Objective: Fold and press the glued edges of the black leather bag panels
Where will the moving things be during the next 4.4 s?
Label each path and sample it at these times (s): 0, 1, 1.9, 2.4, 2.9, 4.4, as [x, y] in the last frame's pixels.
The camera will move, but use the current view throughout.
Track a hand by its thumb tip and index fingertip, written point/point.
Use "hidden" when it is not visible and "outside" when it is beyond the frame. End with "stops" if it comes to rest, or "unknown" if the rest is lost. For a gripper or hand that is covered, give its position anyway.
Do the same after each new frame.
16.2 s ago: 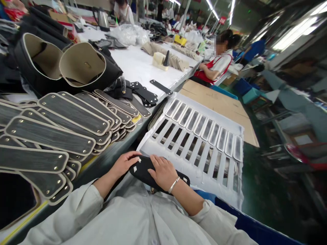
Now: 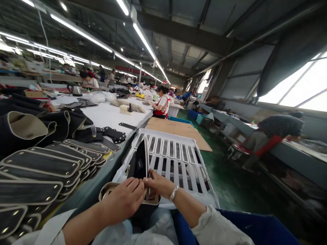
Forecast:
black leather bag body with beige lining: [129, 197] [128, 194] [132, 203] [125, 203] [124, 205] [129, 206]
white-rimmed panel with black pocket: [143, 163] [129, 172] [134, 179] [127, 188] [128, 197] [130, 194]
left hand: [140, 198]/[147, 188] [119, 171]/[120, 161] [119, 188]/[116, 186] [104, 193]/[104, 186] [101, 194]/[104, 183] [140, 215]/[151, 193]
right hand: [141, 182]/[143, 174] [144, 188]/[140, 162] [149, 193]/[147, 170] [146, 195]/[136, 184] [146, 208]/[137, 191] [158, 199]/[162, 206]

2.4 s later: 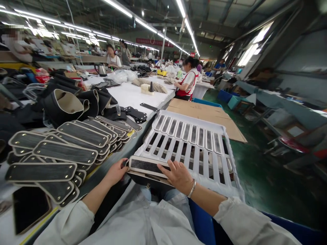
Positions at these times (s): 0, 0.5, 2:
white-rimmed panel with black pocket: [149, 167] [149, 175] [151, 173]
left hand: [129, 167]/[128, 161] [127, 167]/[129, 159] [160, 192]/[172, 176]
right hand: [167, 177]/[157, 165] [166, 189]/[158, 171] [179, 183]/[182, 189]

